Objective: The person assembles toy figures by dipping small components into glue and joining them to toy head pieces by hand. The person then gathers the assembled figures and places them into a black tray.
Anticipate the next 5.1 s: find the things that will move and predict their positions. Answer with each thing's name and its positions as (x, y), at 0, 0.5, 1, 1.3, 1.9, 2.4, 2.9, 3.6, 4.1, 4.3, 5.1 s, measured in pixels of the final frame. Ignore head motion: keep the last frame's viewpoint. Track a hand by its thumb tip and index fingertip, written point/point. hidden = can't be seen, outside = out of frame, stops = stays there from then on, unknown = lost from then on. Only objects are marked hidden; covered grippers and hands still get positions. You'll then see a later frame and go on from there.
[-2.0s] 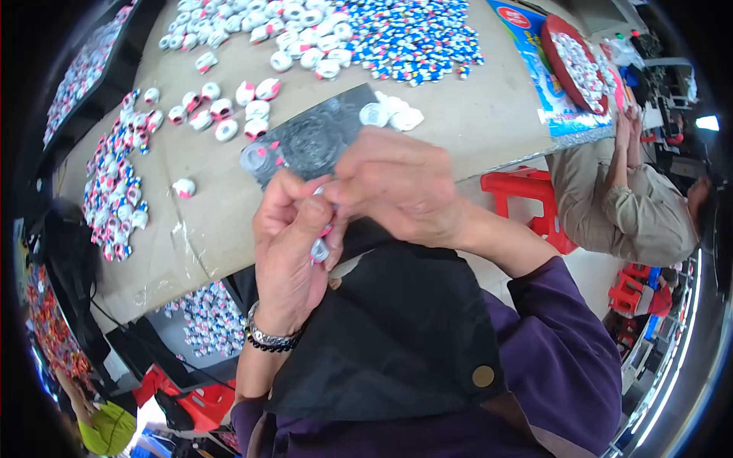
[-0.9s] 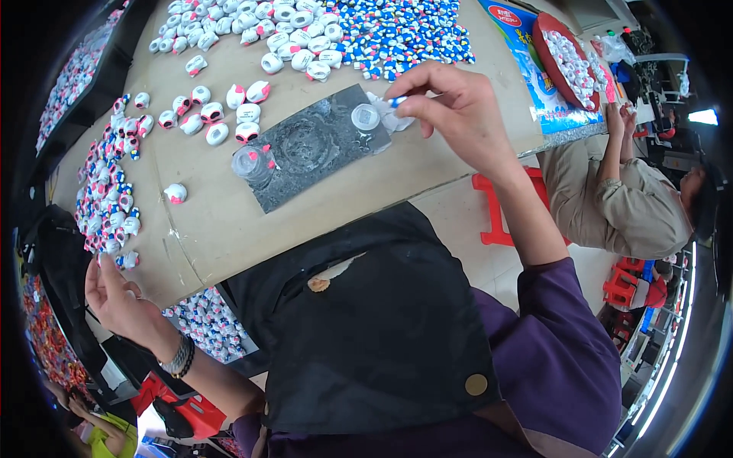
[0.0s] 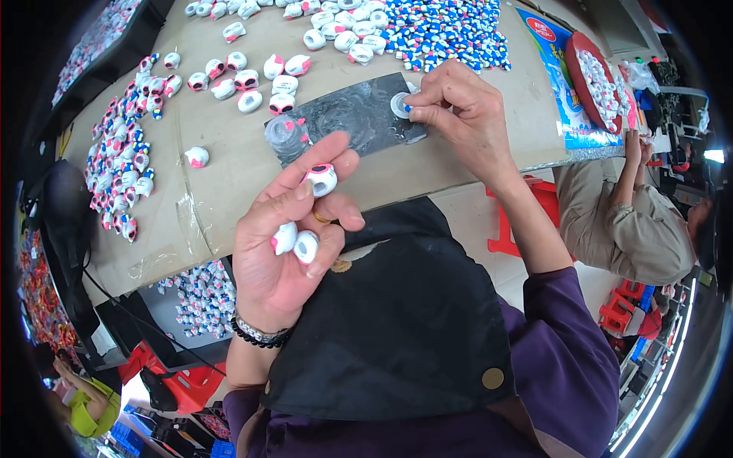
white and pink toy cat head: (321, 180) (334, 168) (331, 165) (357, 151) (365, 149) (305, 188) (121, 221) hidden hidden hidden hidden
white and pink toy cat head: (284, 238) (317, 222) (314, 218) (330, 210) hidden hidden hidden (167, 264) (255, 231) (274, 226) (337, 192)
white and pink toy cat head: (307, 246) (330, 238) (330, 237) (344, 226) hidden hidden hidden (191, 270) (276, 269) (280, 267) (321, 248)
small blue toy body: (407, 109) (432, 72) (428, 93) (439, 93) (389, 140) (321, 182) hidden hidden hidden hidden hidden
small blue toy body: hidden hidden hidden hidden hidden hidden (460, 76) (428, 121) (405, 124) stops
left hand: (297, 179)/(337, 139) (289, 150)/(348, 147) (279, 152)/(336, 136) (320, 136)/(362, 120) (375, 162)/(357, 127) (302, 192)/(280, 163) (124, 216)/(115, 214) (104, 250)/(149, 204) (262, 239)/(261, 206) (261, 232)/(286, 197) (328, 192)/(352, 177)
right hand: (416, 108)/(414, 102) (438, 77)/(438, 65) (432, 92)/(432, 83) (446, 92)/(443, 86) (390, 149)/(395, 135) (370, 175)/(371, 145) (463, 82)/(465, 73) (434, 125)/(441, 112) (414, 129)/(416, 117) (413, 129)/(417, 120) (416, 125)/(420, 114)

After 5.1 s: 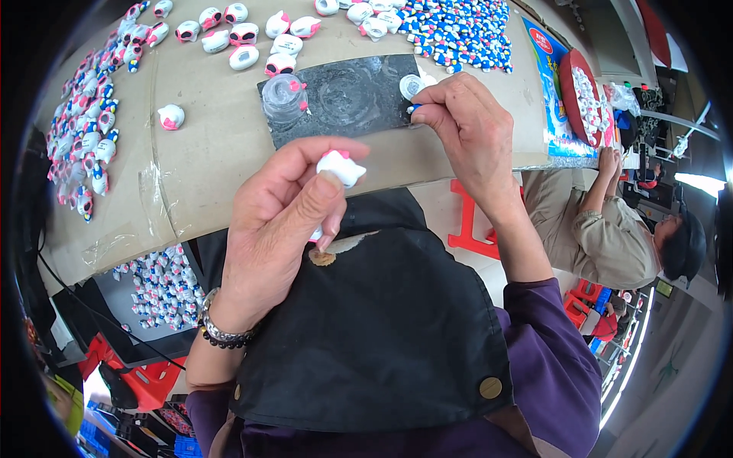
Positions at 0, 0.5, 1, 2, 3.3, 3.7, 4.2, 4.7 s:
white and pink toy cat head: (339, 169) (393, 135) (398, 127) (347, 127) (374, 151) (241, 160) (124, 166) hidden
white and pink toy cat head: (315, 234) (369, 199) (391, 186) (354, 201) hidden hidden hidden (253, 191)
small blue toy body: (412, 109) (455, 97) (445, 112) hidden (389, 147) (250, 150) (137, 151) hidden
small blue toy body: hidden hidden hidden hidden hidden hidden (464, 74) (448, 85)
left hand: (335, 168)/(354, 156) (386, 132)/(400, 119) (396, 122)/(409, 106) (343, 120)/(347, 101) (378, 159)/(371, 135) (253, 168)/(244, 146) (130, 179)/(107, 166) (235, 194)/(232, 155)
right hand: (419, 111)/(426, 100) (470, 84)/(452, 90) (469, 97)/(454, 94) (415, 116)/(424, 108) (398, 149)/(400, 141) (457, 78)/(467, 63) (454, 72)/(462, 67) (415, 113)/(418, 105)

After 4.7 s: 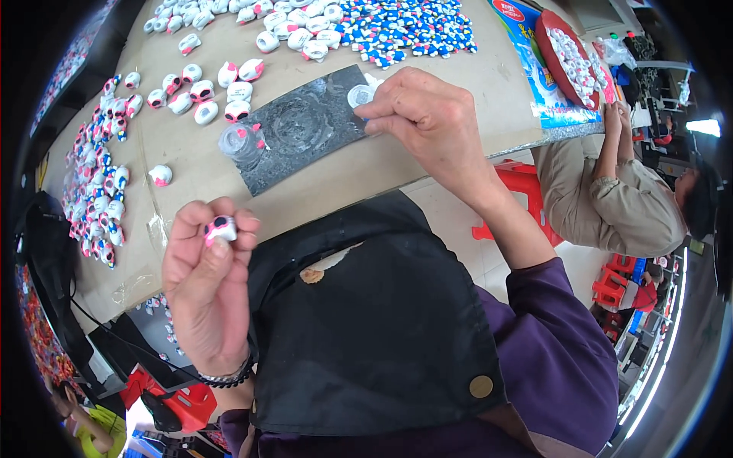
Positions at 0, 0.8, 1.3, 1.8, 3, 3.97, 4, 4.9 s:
white and pink toy cat head: (221, 230) (305, 178) (320, 161) (319, 174) (128, 230) stops
white and pink toy cat head: (160, 175) (160, 175) (160, 175) (160, 175) (160, 175) (187, 214) (200, 215) (274, 213)
small blue toy body: (401, 82) (365, 119) (357, 137) (341, 168) (131, 218) (133, 212) stops
small blue toy body: hidden hidden hidden hidden (419, 49) (391, 104) (390, 107) (364, 120)
left hand: (213, 234)/(208, 200) (290, 183)/(304, 148) (306, 168)/(311, 136) (324, 190)/(310, 160) (139, 230)/(121, 211) (170, 224)/(169, 188) (183, 227)/(182, 189) (280, 221)/(270, 187)
right hand: (372, 120)/(370, 112) (375, 124)/(376, 111) (359, 143)/(359, 124) (339, 177)/(341, 162) (418, 53)/(424, 43) (397, 112)/(395, 98) (395, 114)/(395, 99) (383, 115)/(369, 105)

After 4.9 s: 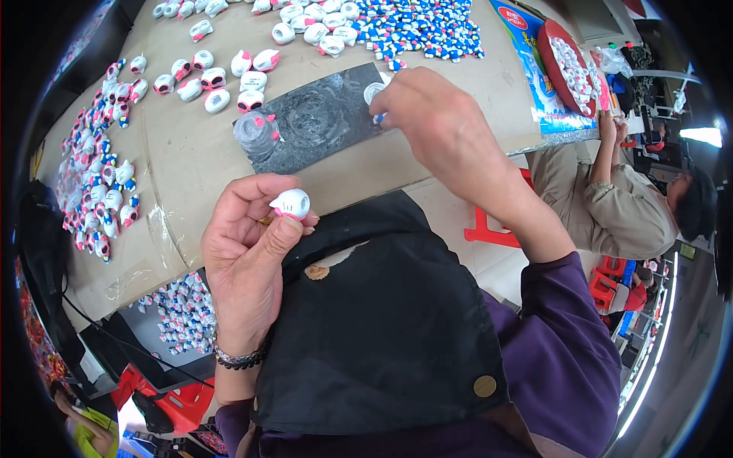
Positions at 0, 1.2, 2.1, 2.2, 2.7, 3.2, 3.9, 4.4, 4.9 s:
white and pink toy cat head: (291, 205) (347, 158) (323, 169) (329, 160) (355, 119) (359, 147) (136, 188) hidden hidden
white and pink toy cat head: (216, 101) (216, 101) (216, 101) (216, 101) (216, 101) (216, 101) (216, 101) (216, 101) (185, 121)
small blue toy body: (379, 118) (404, 114) (378, 99) (376, 97) (391, 107) (376, 144) (148, 176) hidden hidden
small blue toy body: hidden hidden hidden hidden hidden hidden hidden (433, 56) (377, 95)
left hand: (298, 214)/(285, 179) (351, 170)/(334, 139) (330, 178)/(315, 147) (333, 169)/(318, 139) (357, 126)/(346, 101) (364, 160)/(350, 134) (149, 186)/(132, 168) (219, 110)/(223, 64) (201, 117)/(182, 115)
right hand: (398, 114)/(385, 103) (411, 110)/(400, 107) (407, 105)/(392, 92) (402, 99)/(387, 89) (402, 105)/(397, 96) (385, 146)/(385, 138) (406, 70)/(403, 60) (445, 57)/(435, 44) (387, 91)/(387, 83)

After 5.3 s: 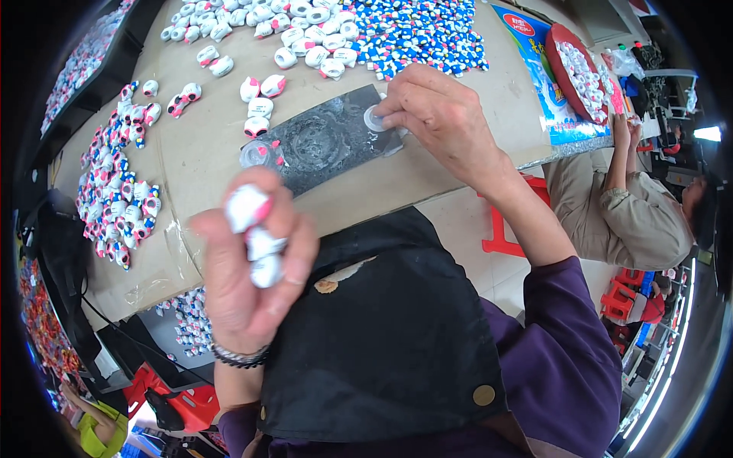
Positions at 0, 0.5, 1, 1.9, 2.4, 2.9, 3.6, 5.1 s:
white and pink toy cat head: (246, 207) (328, 182) (333, 183) (338, 197) (166, 199) hidden hidden hidden
white and pink toy cat head: (263, 243) (332, 221) (340, 216) hidden hidden (168, 224) (300, 215) (329, 163)
white and pink toy cat head: (266, 271) (323, 248) (331, 246) hidden hidden (183, 262) (296, 266) (318, 230)
small blue toy body: (382, 111) (389, 105) (396, 97) (352, 193) (171, 185) hidden hidden hidden
small blue toy body: hidden hidden hidden hidden hidden (408, 77) hidden (376, 131)
left hand: (185, 211)/(273, 175) (287, 172)/(346, 159) (312, 169)/(358, 156) (342, 202)/(344, 156) (169, 197)/(167, 179) (173, 225)/(160, 186) (297, 214)/(314, 186) (304, 158)/(340, 132)
right hand: (393, 114)/(390, 107) (388, 117)/(386, 111) (408, 97)/(406, 87) (351, 192)/(356, 183) (392, 78)/(384, 56) (409, 80)/(413, 72) (399, 112)/(396, 105) (387, 132)/(384, 116)

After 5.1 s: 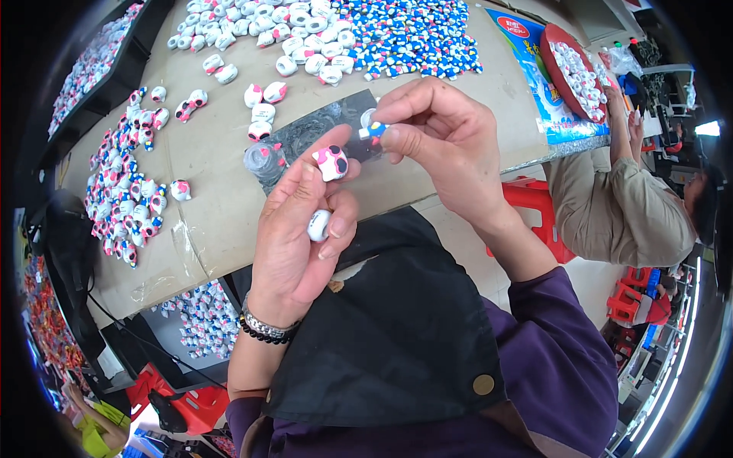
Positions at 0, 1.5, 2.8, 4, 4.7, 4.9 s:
white and pink toy cat head: (330, 163) (328, 177) (198, 198) stops
white and pink toy cat head: (320, 226) hidden (192, 245) hidden (164, 258) (154, 255)
small blue toy body: (373, 132) (351, 180) (207, 186) stops
translucent white glue bottle: hidden hidden outside (417, 109) (416, 79) (387, 2)
left hand: (306, 157)/(341, 134) (336, 186)/(325, 148) (212, 212)/(179, 199) (163, 217)/(154, 207) (137, 232)/(131, 218) (129, 229)/(126, 213)
right hand: (384, 133)/(381, 117) (358, 174)/(358, 171) outside (437, 109)/(421, 95) (416, 102)/(400, 61) (387, 29)/outside

